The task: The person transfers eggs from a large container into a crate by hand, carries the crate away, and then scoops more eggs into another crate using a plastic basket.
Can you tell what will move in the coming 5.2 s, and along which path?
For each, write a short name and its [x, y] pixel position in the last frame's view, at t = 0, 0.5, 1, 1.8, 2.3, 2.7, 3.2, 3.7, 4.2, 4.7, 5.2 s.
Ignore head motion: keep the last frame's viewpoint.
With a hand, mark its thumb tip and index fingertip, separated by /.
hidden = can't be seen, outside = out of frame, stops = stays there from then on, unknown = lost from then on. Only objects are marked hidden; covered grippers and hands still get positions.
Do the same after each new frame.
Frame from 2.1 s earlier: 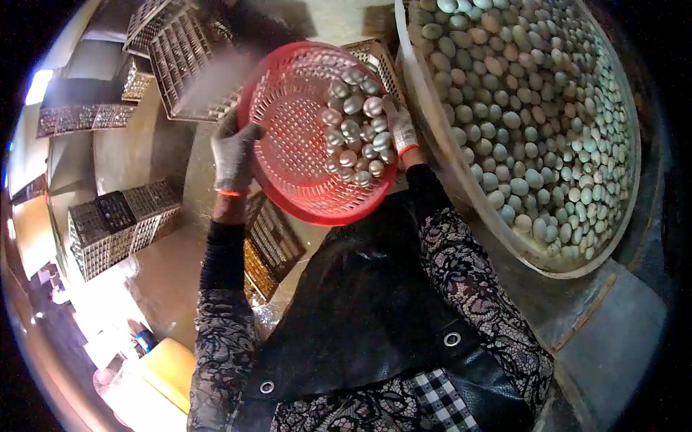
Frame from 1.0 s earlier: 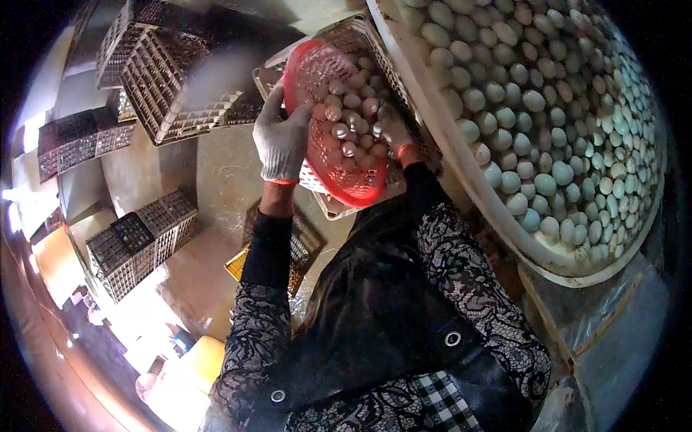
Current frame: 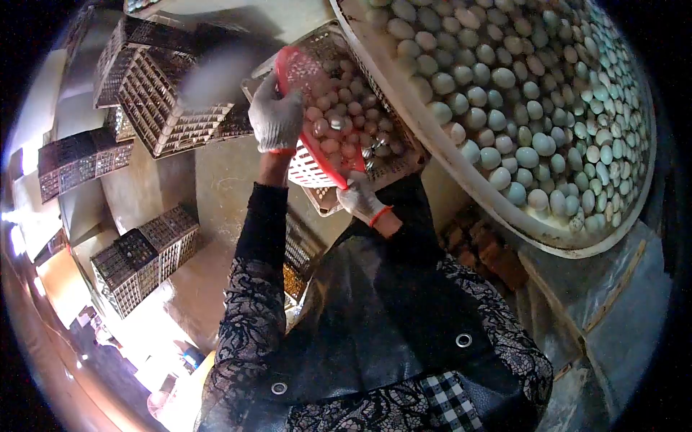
red plastic basket: [316, 122] [310, 121] [317, 118] [333, 128] [322, 131] [304, 132] [189, 219] [444, 42] [557, 70] [561, 94] [562, 92]
batch of duck eggs: [346, 122] [354, 120] [367, 126] [374, 134] [374, 134] [374, 134] [374, 134] [374, 134] hidden hidden hidden
left hand: [294, 90]/[285, 73] [316, 71]/[304, 53] [351, 60]/[333, 55] [351, 54]/[341, 57] [328, 63]/[322, 54] [278, 78]/[265, 57] [69, 274]/[45, 222] unknown
right hand: [337, 184]/[334, 177] [338, 176]/[332, 169] [334, 169]/[330, 159] [349, 177]/[339, 162] [341, 183]/[335, 178] [331, 183]/[321, 174] [301, 296]/[264, 284] [479, 120]/[474, 103] [489, 129]/[485, 109] [560, 106]/[557, 92] [542, 90]/[540, 79]

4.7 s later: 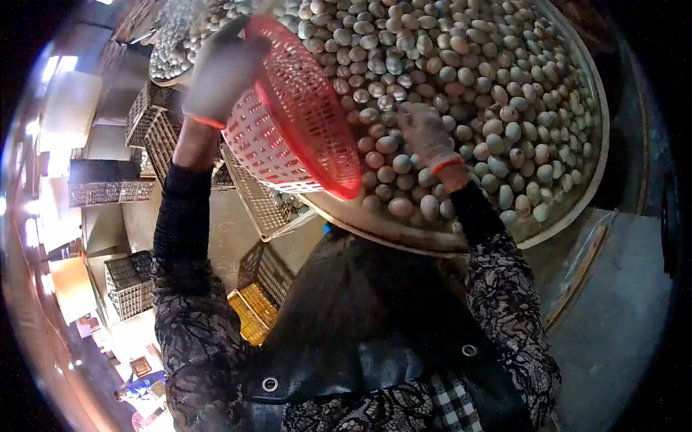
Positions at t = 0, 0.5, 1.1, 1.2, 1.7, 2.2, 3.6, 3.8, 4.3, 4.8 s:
red plastic basket: [292, 117] [297, 114] [297, 112] [297, 111] [289, 111] [293, 116] [286, 122] [281, 120] [281, 123] [270, 138]
batch of duck eggs: hidden [377, 107] [361, 113] [349, 113] [320, 113] [317, 115] [319, 120] stops
left hand: [264, 43]/[255, 26] [261, 55]/[270, 47] [262, 49]/[273, 40] [266, 51]/[268, 34] [238, 54]/[245, 45] [255, 73]/[256, 68] [230, 83]/[237, 75] [228, 83]/[234, 72] [227, 81]/[232, 74] [234, 78]/[233, 72]
right hand: [400, 117]/[404, 107] [420, 112]/[426, 103] [400, 104]/[398, 93] [385, 102]/[384, 93] [305, 118]/[307, 107] [417, 100]/[421, 92] [335, 88]/[336, 82] [321, 96]/[327, 85] [340, 95]/[342, 82] [336, 96]/[336, 85]

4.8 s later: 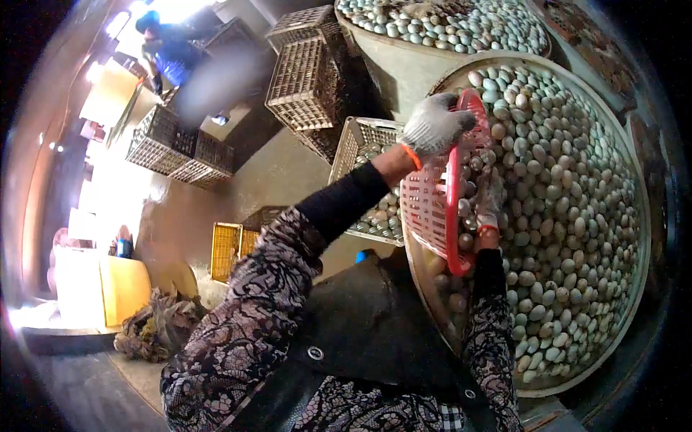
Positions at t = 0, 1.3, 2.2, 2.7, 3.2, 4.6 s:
red plastic basket: [446, 186] [456, 179] [395, 151] [288, 135] [341, 166] [379, 174]
batch of duck eggs: [468, 200] [471, 186] [471, 144] [371, 139] [388, 183] [402, 189]
left hand: [470, 119]/[465, 107] [421, 121]/[432, 112] [301, 88]/[317, 84] [230, 102]/[243, 88] [302, 137]/[310, 127] [393, 133]/[387, 129]
right hand: [483, 184]/[488, 174] [488, 245]/[486, 244] [486, 217]/[485, 218] [359, 183]/[365, 180] [377, 216]/[383, 216] [398, 217]/[409, 217]

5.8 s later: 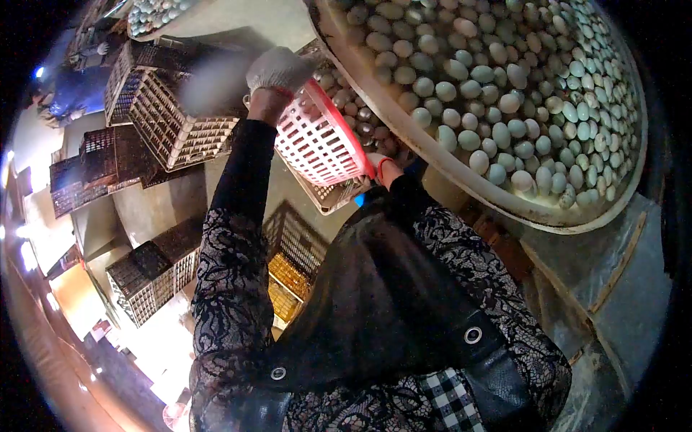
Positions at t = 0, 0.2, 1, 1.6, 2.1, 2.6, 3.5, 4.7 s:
red plastic basket: [322, 132] [312, 141] [320, 133] [326, 126] [215, 195] [518, 32] [534, 67] [534, 67]
left hand: [306, 61]/[291, 67] [310, 60]/[283, 77] [320, 57]/[299, 61] [296, 85]/[287, 84] [160, 181]/[161, 166] [295, 138]/[290, 129] [344, 126]/[348, 107] [307, 100]/[291, 99]
right hand: [365, 167]/[367, 155] [361, 175]/[361, 163] [366, 176]/[365, 165] [377, 182]/[377, 172] [327, 176]/[321, 155] [573, 145]/[568, 127] [352, 172]/[353, 158] [296, 103]/[291, 90]

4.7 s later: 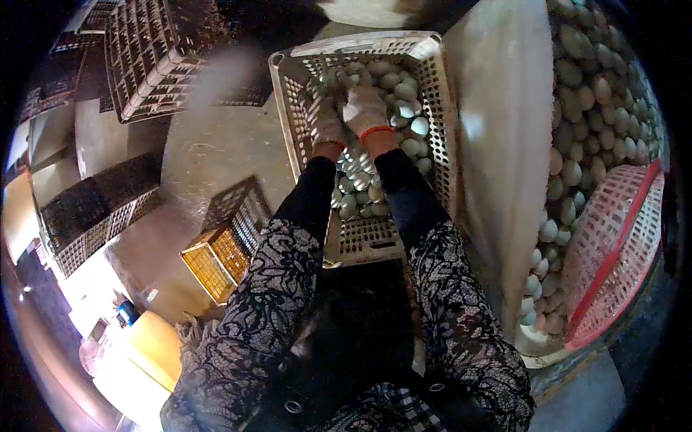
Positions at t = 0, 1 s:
right hand: [341, 98]/[342, 74] [381, 92]/[382, 76]

